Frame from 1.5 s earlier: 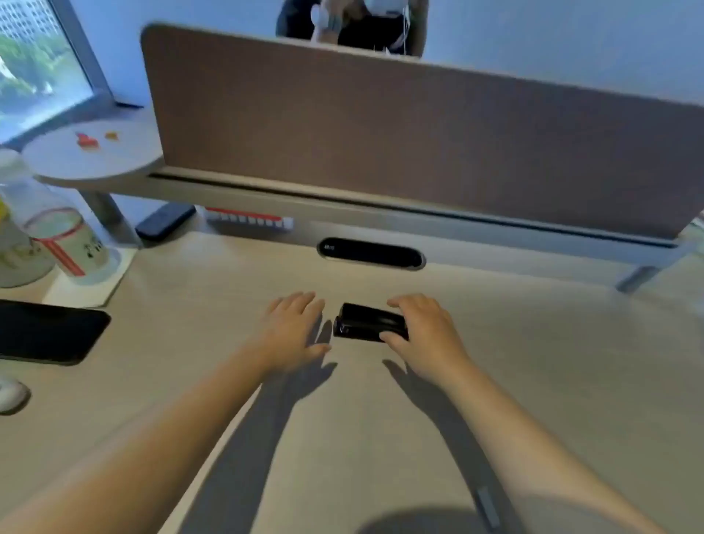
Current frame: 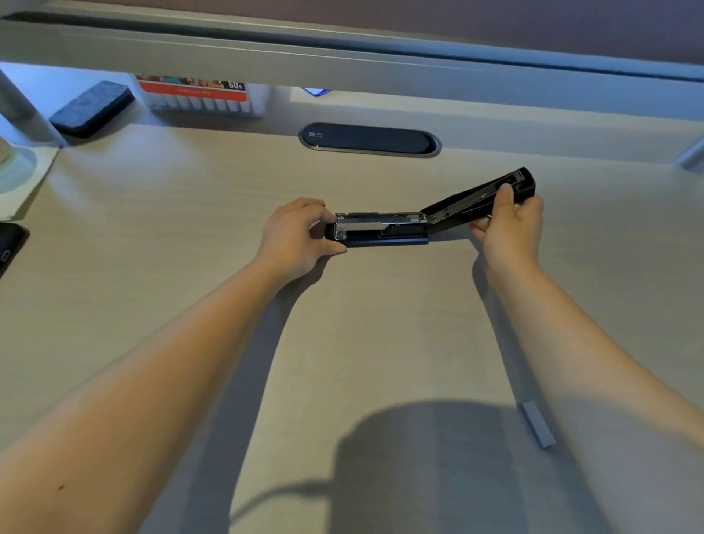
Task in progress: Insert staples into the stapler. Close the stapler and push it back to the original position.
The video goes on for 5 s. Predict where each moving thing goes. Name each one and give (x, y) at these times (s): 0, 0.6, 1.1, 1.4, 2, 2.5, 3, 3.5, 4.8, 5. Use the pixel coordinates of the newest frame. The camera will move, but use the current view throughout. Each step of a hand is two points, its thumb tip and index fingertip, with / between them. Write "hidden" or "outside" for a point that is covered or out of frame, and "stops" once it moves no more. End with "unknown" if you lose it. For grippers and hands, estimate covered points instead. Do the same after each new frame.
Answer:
black stapler: (405, 229) (420, 311) (425, 382) (417, 441) (397, 455) (388, 457) (389, 447) (377, 442) (386, 443) (393, 446)
silver strip of staples: (538, 424) (522, 429) (508, 433) (429, 454) (373, 450) (375, 454) (358, 424) (306, 385) hidden hidden
left hand: (344, 245)/(333, 225) (350, 321)/(340, 296) (352, 388)/(339, 350) (347, 437)/(341, 413) (345, 459)/(339, 414) (346, 463)/(339, 414) (346, 457)/(340, 408) (289, 424)/(286, 382) (345, 445)/(341, 392) (349, 460)/(338, 366)
right hand: (506, 183)/(497, 191) (480, 367)/(515, 319) (515, 443)/(513, 426) (438, 469)/(434, 441) (379, 460)/(373, 428) (384, 470)/(391, 434) (372, 481)/(360, 442) (429, 460)/(476, 414) (375, 458)/(378, 399) (395, 459)/(415, 387)

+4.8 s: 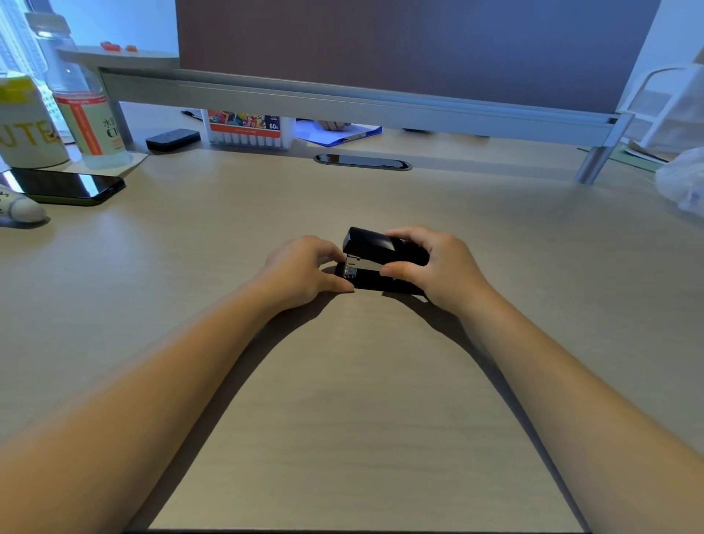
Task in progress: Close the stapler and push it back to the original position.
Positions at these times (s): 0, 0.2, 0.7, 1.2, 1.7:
black stapler: (385, 260) (390, 262) (394, 265) (390, 257) (376, 196)
left hand: (355, 280)/(350, 256) (359, 282)/(350, 217) (347, 278)/(363, 229) (353, 270)/(357, 209) (348, 207)/(347, 165)
right hand: (378, 260)/(378, 227) (392, 271)/(402, 229) (408, 281)/(416, 247) (420, 276)/(426, 246) (399, 208)/(406, 188)

